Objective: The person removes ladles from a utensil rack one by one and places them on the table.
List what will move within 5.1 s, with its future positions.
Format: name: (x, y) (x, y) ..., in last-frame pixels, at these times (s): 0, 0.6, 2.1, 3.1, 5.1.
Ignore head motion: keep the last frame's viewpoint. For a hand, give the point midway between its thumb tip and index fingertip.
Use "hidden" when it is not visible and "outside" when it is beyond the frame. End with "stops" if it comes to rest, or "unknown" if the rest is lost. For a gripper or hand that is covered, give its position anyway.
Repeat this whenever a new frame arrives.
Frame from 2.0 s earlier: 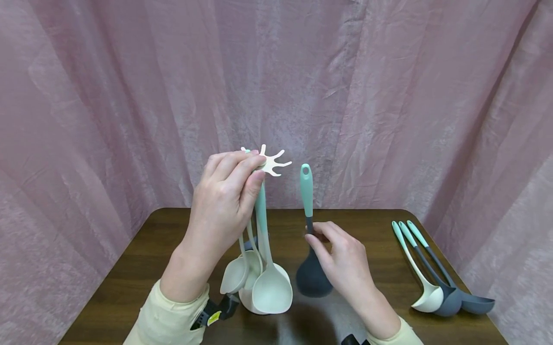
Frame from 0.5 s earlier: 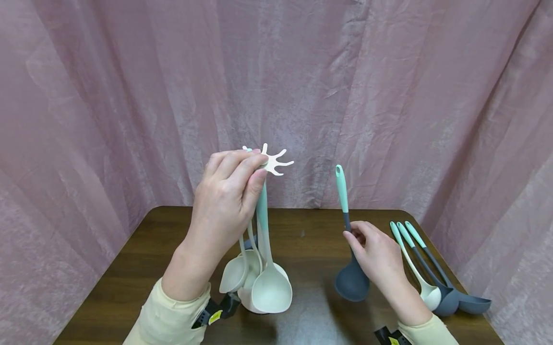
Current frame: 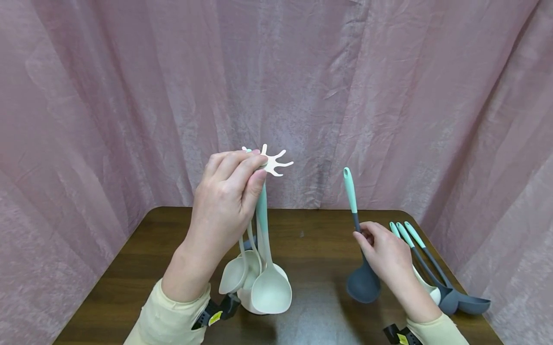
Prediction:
dark gray ladle with mint handle: (359, 235) (369, 236) (387, 248) (391, 253) (394, 260)
right hand: (353, 232) (362, 232) (380, 243) (386, 251) (391, 259)

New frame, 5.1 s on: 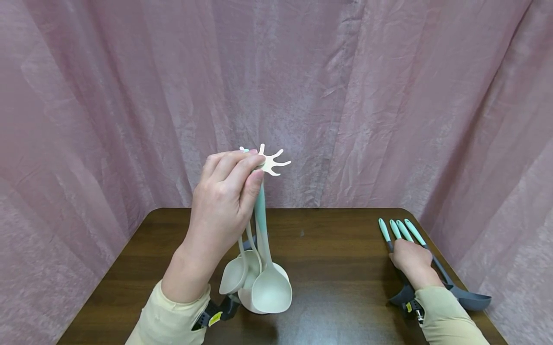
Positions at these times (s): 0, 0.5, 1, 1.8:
white ladle with mint handle: (264, 244) (264, 244) (269, 244) (281, 239)
right hand: (391, 257) (386, 241) (361, 228) (325, 219)

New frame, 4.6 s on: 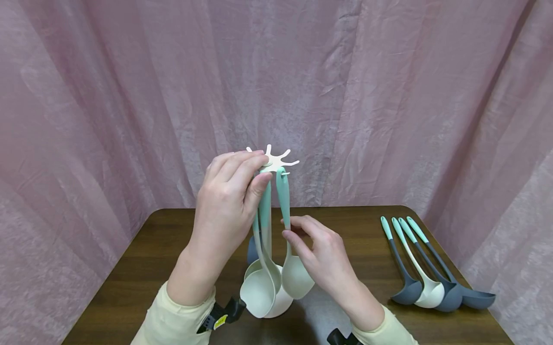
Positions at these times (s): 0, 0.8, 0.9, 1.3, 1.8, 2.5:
white ladle with mint handle: (289, 235) (289, 236) (290, 237) (292, 237) (296, 237) (306, 237)
right hand: (280, 230) (282, 232) (282, 232) (284, 233) (287, 233) (297, 231)

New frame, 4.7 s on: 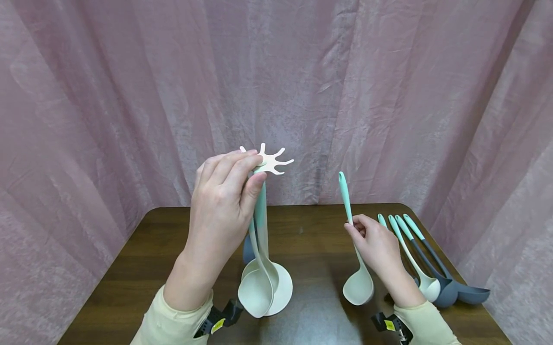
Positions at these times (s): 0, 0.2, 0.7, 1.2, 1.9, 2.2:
white ladle with mint handle: (355, 239) (359, 238) (370, 239) (374, 240) stops
right hand: (344, 224) (350, 223) (360, 223) (364, 226) stops

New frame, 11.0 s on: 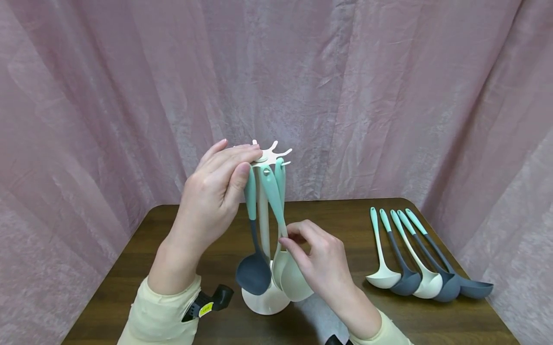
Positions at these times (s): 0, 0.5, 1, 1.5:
white ladle with mint handle: (284, 234) (285, 234) (288, 234) (298, 232)
right hand: (279, 238) (279, 239) (282, 240) (291, 239)

